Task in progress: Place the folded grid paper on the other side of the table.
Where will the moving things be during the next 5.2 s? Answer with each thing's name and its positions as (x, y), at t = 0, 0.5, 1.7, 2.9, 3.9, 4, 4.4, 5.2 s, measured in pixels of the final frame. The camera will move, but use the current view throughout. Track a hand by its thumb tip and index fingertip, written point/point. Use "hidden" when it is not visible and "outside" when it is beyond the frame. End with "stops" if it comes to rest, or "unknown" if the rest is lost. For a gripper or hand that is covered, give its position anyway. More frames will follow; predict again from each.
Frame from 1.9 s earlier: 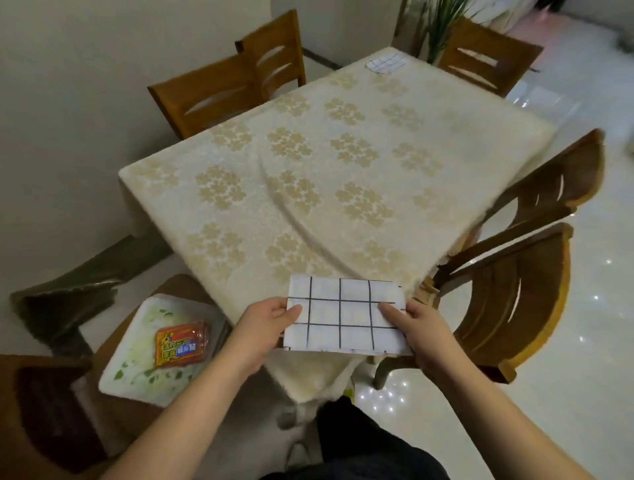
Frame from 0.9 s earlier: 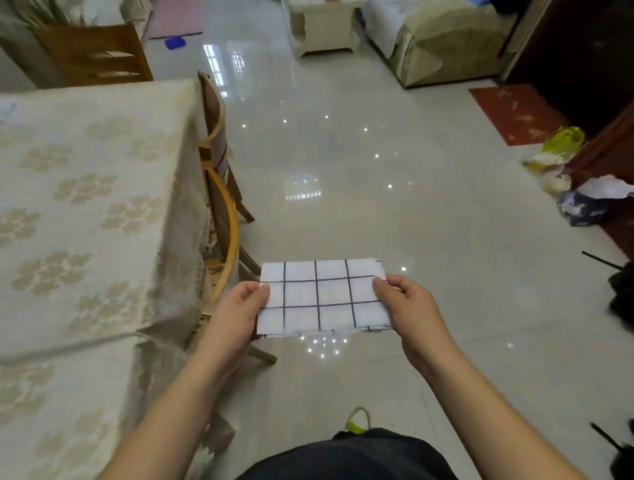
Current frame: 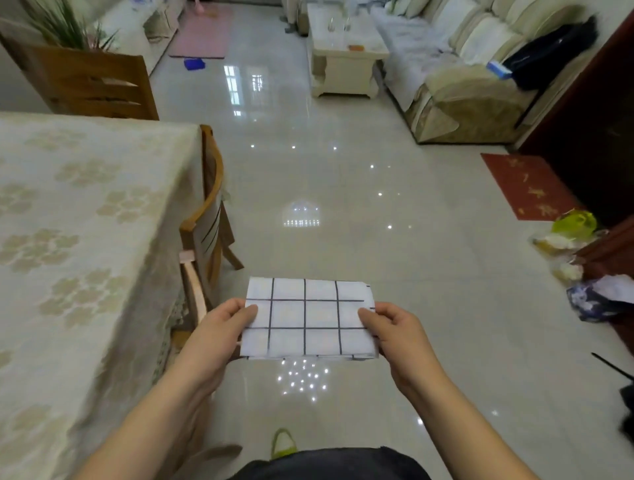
folded white grid paper: (309, 318) (327, 211) (274, 84) (213, 27) (158, 5) (148, 6) (107, 2) outside
left hand: (256, 307)/(265, 309) (285, 206)/(289, 210) (245, 83)/(247, 85) (193, 29)/(189, 32) (139, 9)/(141, 13) (129, 10)/(131, 14) (90, 9)/(91, 9) outside/(16, 2)
right hand: (360, 312)/(355, 312) (365, 206)/(362, 207) (297, 80)/(296, 80) (227, 14)/(229, 24) outside outside outside outside

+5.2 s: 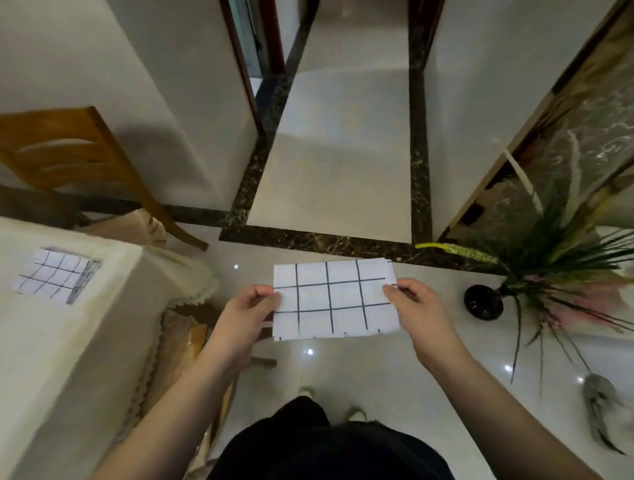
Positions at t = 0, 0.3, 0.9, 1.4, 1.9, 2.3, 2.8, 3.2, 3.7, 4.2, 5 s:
folded white grid paper: (335, 299) (307, 239) (243, 160) (187, 126) (112, 150) (66, 180) (47, 232) (47, 264) (53, 272) stops
left hand: (279, 294)/(282, 295) (257, 235)/(263, 239) (203, 170)/(209, 171) (155, 143)/(160, 144) (97, 177)/(96, 175) (62, 210)/(65, 211) (66, 251)/(67, 255) (76, 277)/(78, 278) (80, 285)/(78, 288) (59, 268)/(50, 295) (67, 268)/(56, 300)
right hand: (385, 286)/(380, 286) (348, 225)/(345, 223) (271, 139)/(268, 140) (202, 102)/(201, 106) (115, 124)/(115, 128) (54, 154)/(58, 160) (14, 219)/(22, 224) (12, 259)/(18, 261) (24, 268)/(21, 273) (48, 277)/(33, 296) (55, 279)/(38, 299)

